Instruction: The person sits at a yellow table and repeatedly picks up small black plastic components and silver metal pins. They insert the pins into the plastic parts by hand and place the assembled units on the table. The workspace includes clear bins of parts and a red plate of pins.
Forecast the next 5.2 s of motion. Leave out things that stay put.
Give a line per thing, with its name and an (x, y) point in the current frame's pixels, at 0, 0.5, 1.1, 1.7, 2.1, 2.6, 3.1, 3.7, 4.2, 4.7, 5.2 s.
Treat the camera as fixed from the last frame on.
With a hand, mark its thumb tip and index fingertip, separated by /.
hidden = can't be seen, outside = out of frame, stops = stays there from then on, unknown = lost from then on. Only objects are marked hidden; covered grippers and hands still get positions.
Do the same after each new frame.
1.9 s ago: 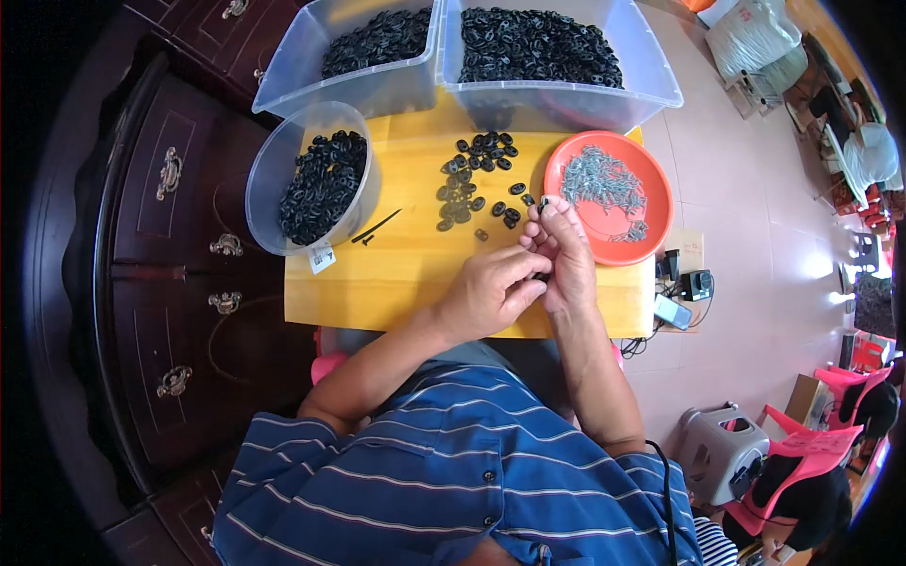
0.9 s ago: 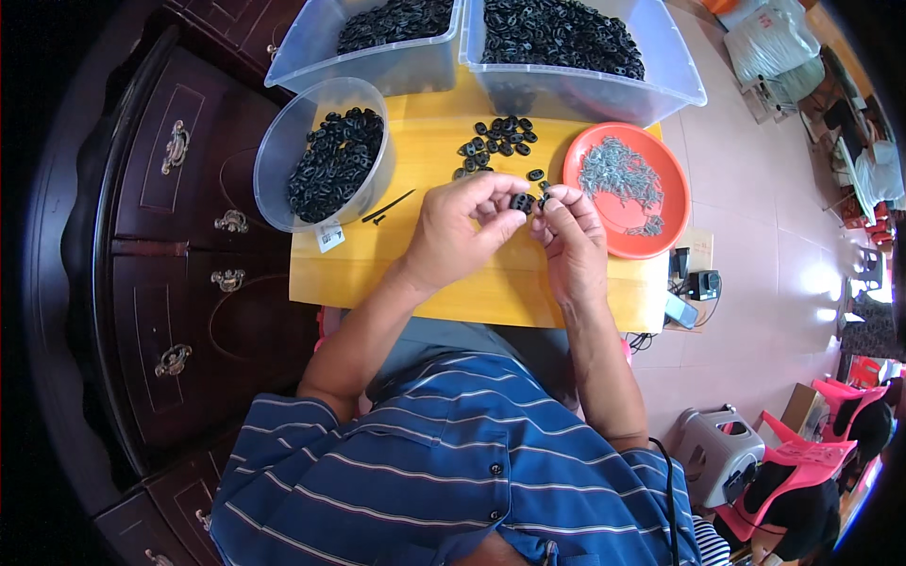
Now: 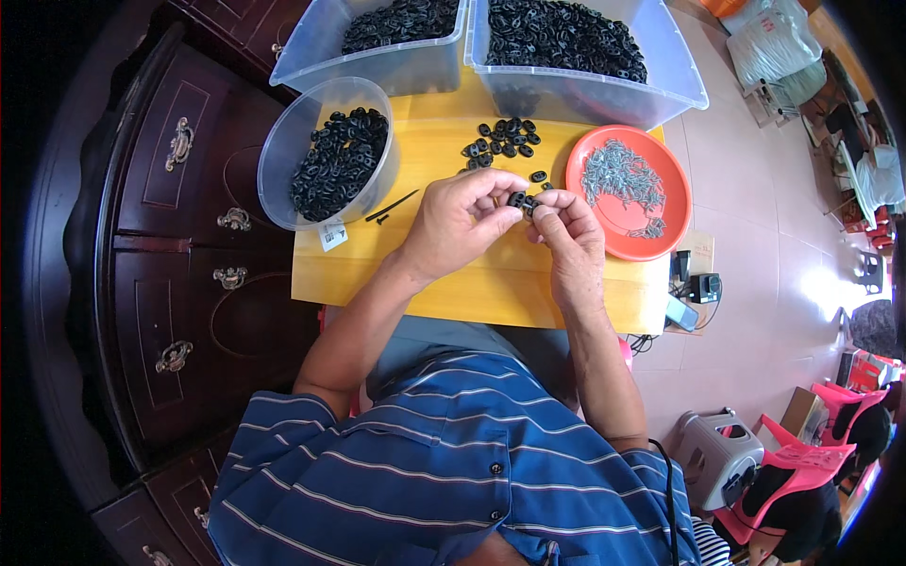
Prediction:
black oval plastic shell: (517, 200) (518, 199) (559, 250) (540, 256) (509, 198) (514, 206) (517, 209) (524, 209) stops
small black plastic insert with pin: (531, 204) (532, 205) (560, 199) (558, 200) (533, 206) (527, 208) hidden hidden hidden hidden hidden
left hand: (512, 215)/(523, 188) (515, 212)/(522, 187) (557, 258)/(560, 244) (535, 264)/(550, 250) (509, 214)/(514, 188) (510, 221)/(522, 195) (514, 222)/(530, 200) (526, 219)/(535, 179) (525, 223)/(533, 195) stops
right hand: (540, 210)/(539, 201) (541, 210)/(540, 203) (569, 200)/(567, 192) (566, 201)/(566, 193) (543, 209)/(542, 202) (535, 212)/(534, 203) (532, 214)/(531, 204) (537, 208)/(525, 210) (546, 207)/(532, 207) stops

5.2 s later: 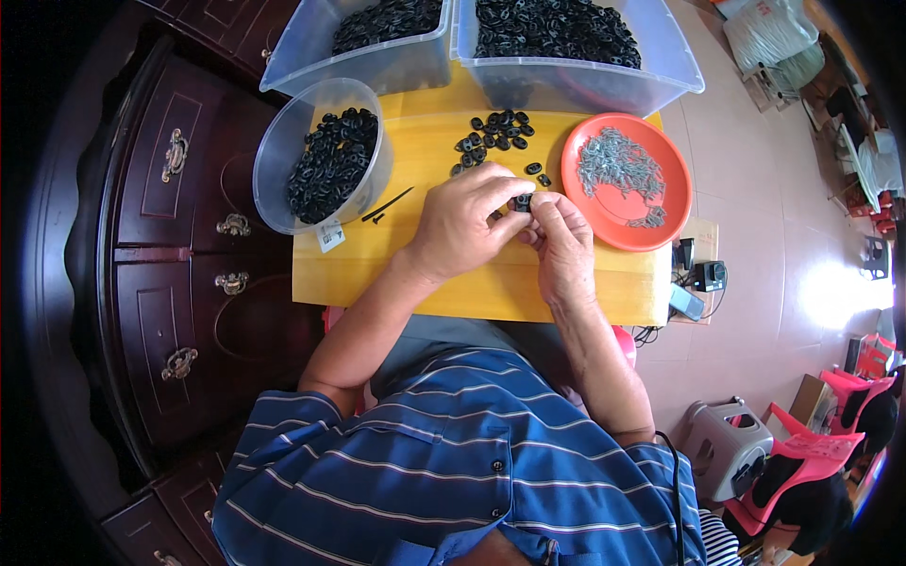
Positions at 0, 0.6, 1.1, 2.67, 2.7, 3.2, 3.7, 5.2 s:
black oval plastic shell: (521, 202) (527, 196) (530, 196) (521, 206) (521, 206) (504, 252) (517, 253) (517, 253)
small black plastic insert: (495, 214) (495, 214) (495, 214) (495, 214) (495, 214) (495, 214) (496, 213) (513, 304)
left hand: (525, 215)/(530, 188) (525, 209)/(527, 161) (531, 211)/(527, 172) (518, 214)/(525, 193) (518, 214)/(524, 193) (509, 262)/(508, 242) (497, 220)/(500, 202) (574, 197)/(573, 191)
right hand: (540, 199)/(529, 203) (543, 196)/(532, 203) (547, 196)/(536, 202) (536, 202)/(528, 209) (536, 202)/(528, 210) (584, 187)/(574, 183) (566, 189)/(555, 187) (510, 310)/(502, 293)

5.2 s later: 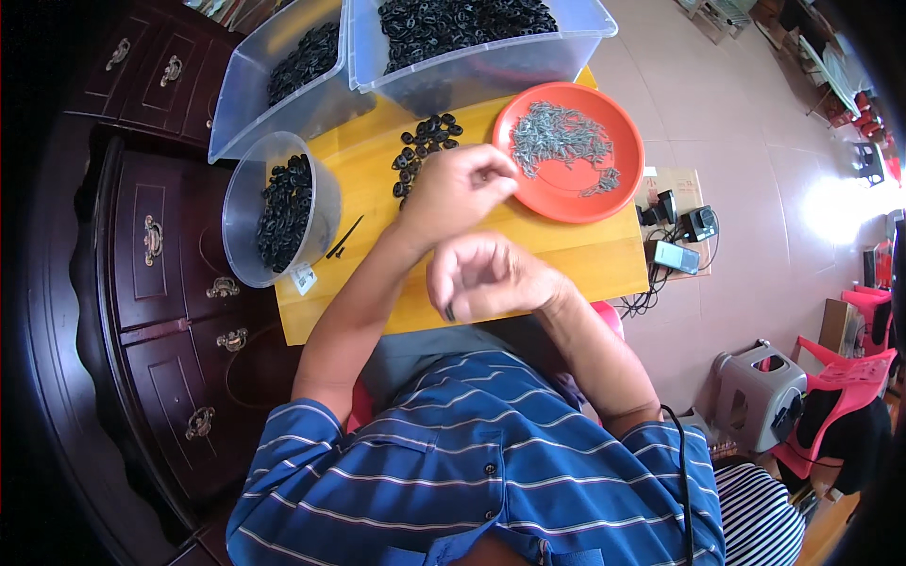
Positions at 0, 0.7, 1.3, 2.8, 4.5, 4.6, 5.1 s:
small black plastic insert: (450, 311) (454, 344) (454, 344) (457, 202) (491, 175) stops
black oval plastic shell: (454, 191) (454, 191) (454, 191) (454, 191) (454, 191) (454, 191) (472, 199)
black oval plastic shell: (461, 195) (461, 195) (461, 195) (461, 195) (461, 195) (461, 195) (481, 208)
silver metal pin: hidden hidden hidden (450, 194) (489, 170) stops
left hand: (512, 184)/(509, 178) (582, 189)/(580, 186) (582, 182)/(583, 173) (440, 207)/(439, 181) (425, 203)/(423, 182) (440, 198)/(438, 179) (455, 198)/(460, 184)
right hand: (455, 316)/(444, 302) (460, 352)/(443, 341) (459, 350)/(444, 340) (465, 207)/(465, 196) (498, 180)/(498, 167) stops

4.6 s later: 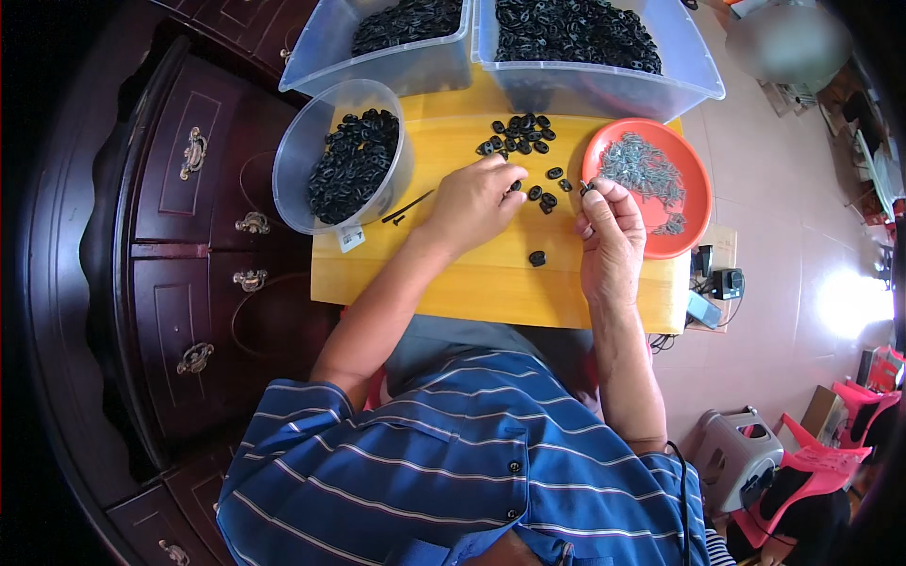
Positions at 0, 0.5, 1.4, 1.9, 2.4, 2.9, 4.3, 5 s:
small black plastic insert: (587, 188) (584, 191) (590, 190) (594, 188) (590, 189) (570, 199) (543, 207) hidden
black oval plastic shell: (535, 192) (548, 204) (565, 233) (578, 251) (583, 264) (533, 194) (533, 203) (537, 212)
black oval plastic shell: (549, 200) (560, 217) hidden hidden hidden (558, 218) stops
left hand: (519, 195)/(522, 176) (532, 199)/(539, 186) (561, 243)/(573, 222) (578, 262)/(585, 246) (578, 267)/(580, 257) (542, 210)/(545, 185) (534, 220)/(545, 196) (531, 233)/(550, 207)
right hand: (592, 195)/(595, 183) (590, 194)/(592, 182) (597, 195)/(600, 183) (601, 191)/(599, 181) (596, 193)/(597, 184) (578, 200)/(580, 188) (551, 214)/(550, 204) (546, 213)/(537, 214)

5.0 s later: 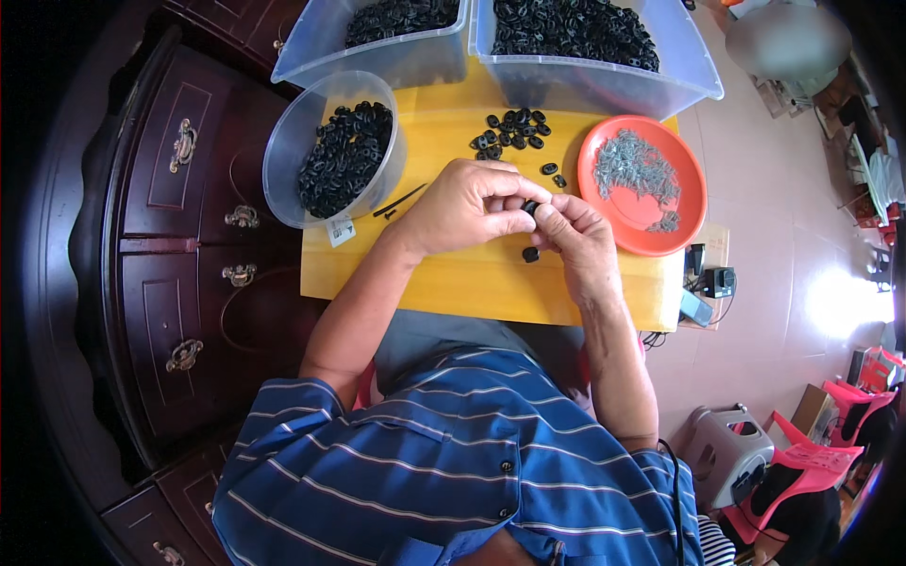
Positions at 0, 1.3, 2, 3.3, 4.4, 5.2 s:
black oval plastic shell: (531, 208) (549, 199) (507, 232) hidden hidden hidden
small black plastic insert: (548, 223) (548, 223) (548, 223) hidden hidden (517, 348)
left hand: (525, 228)/(544, 203) (550, 208)/(555, 187) (512, 242)/(511, 224) (536, 219)/(527, 211) (547, 173)/(548, 169) (654, 214)/(657, 209)
right hand: (540, 208)/(531, 210) (566, 195)/(554, 199) (622, 190)/(611, 184) (603, 188)/(593, 183) (529, 233)/(525, 220) (541, 355)/(525, 342)

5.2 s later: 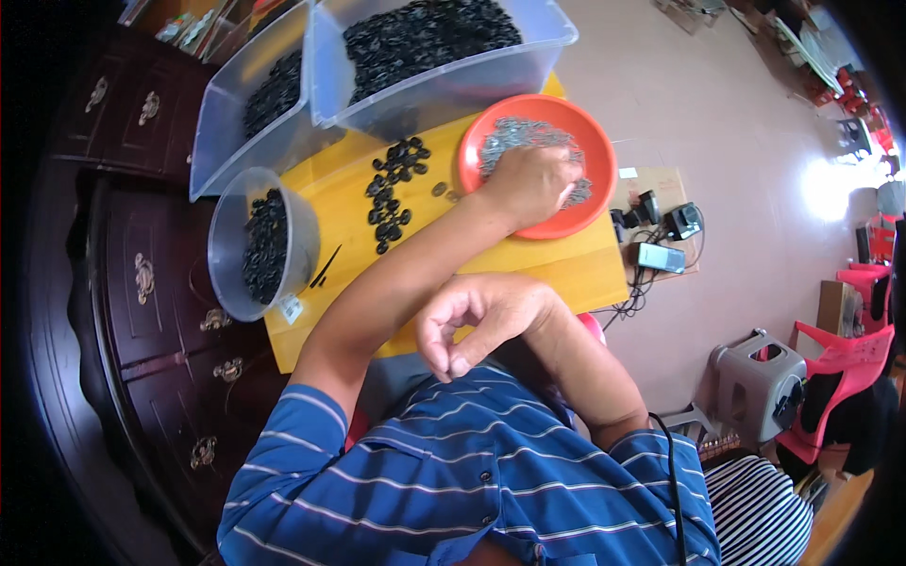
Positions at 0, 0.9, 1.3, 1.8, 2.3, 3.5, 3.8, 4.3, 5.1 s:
small black plastic insert: (449, 374) (424, 365) (451, 363) (456, 279) (462, 204) (457, 210) (459, 210) (469, 202) (490, 188)
silver metal pin: hidden hidden hidden hidden (418, 197) (434, 210) (436, 211) (454, 203) (478, 185)
left hand: (567, 187)/(569, 180) (558, 181)/(558, 174) (558, 176)/(556, 164) (458, 186)/(464, 181) (414, 208)/(410, 194) (422, 224)/(422, 199) (426, 223)/(427, 200) (426, 216)/(427, 184) (438, 190)/(434, 182)
right hand: (457, 378)/(443, 369) (436, 377)/(420, 364) (454, 371)/(440, 359) (451, 261)/(428, 249) (455, 207)/(454, 198) (451, 216)/(451, 205) (451, 218)/(452, 206) (463, 205)/(464, 193) (486, 188)/(483, 175)

